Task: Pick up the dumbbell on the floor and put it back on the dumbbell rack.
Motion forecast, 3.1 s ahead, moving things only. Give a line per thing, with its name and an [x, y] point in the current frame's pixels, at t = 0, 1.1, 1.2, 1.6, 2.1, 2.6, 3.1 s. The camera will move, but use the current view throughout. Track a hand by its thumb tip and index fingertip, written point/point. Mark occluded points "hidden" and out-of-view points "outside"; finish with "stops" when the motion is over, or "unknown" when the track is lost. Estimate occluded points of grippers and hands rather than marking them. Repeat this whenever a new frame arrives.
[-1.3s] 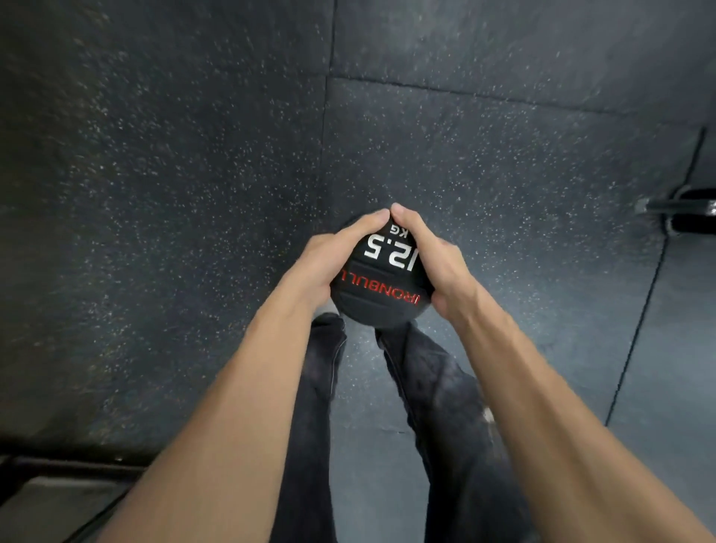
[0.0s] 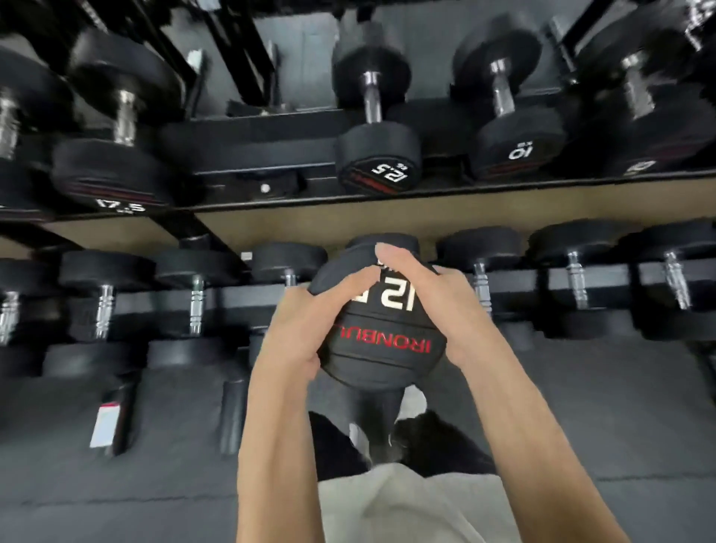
black 12.5 kg dumbbell: [380, 319] outside outside outside [208, 41] [229, 78] [235, 75]
left hand: [380, 276]/[371, 285] outside outside outside [211, 27]/[199, 11] [228, 150]/[220, 105] [223, 152]/[227, 114]
right hand: [375, 249]/[379, 275] outside outside outside [213, 17]/[234, 22] [238, 140]/[252, 109] [241, 141]/[252, 114]

